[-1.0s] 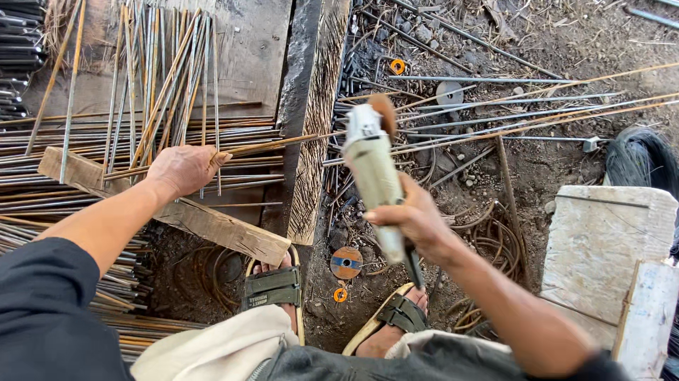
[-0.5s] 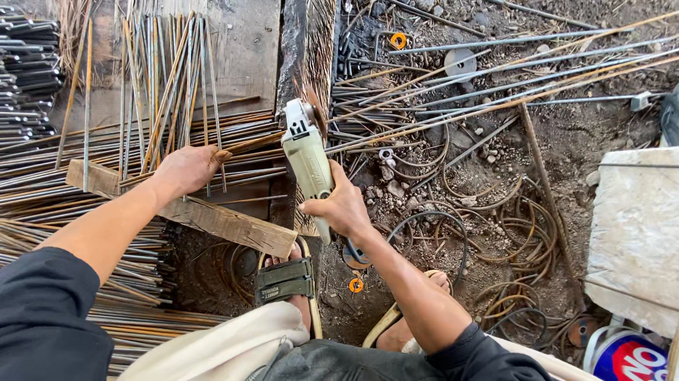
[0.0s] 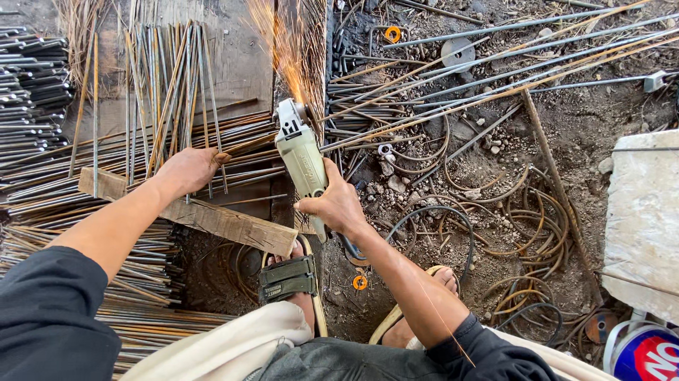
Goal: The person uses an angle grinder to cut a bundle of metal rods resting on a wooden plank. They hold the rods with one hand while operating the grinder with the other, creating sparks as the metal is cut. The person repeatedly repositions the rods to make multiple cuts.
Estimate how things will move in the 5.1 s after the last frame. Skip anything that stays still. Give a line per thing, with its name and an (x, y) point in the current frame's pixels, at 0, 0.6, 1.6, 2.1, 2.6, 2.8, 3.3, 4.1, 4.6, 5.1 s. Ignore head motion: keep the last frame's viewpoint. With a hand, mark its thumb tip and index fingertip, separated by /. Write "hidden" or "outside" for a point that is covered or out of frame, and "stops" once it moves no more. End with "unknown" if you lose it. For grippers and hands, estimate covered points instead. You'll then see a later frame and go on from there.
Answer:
right hand: (295, 207)/(321, 159) (295, 209)/(323, 162) (292, 203)/(319, 155) (294, 209)/(319, 161) (295, 209)/(323, 160) (296, 215)/(323, 167) (294, 213)/(322, 164) (292, 210)/(318, 165) (294, 211)/(315, 170) (296, 219)/(316, 175)

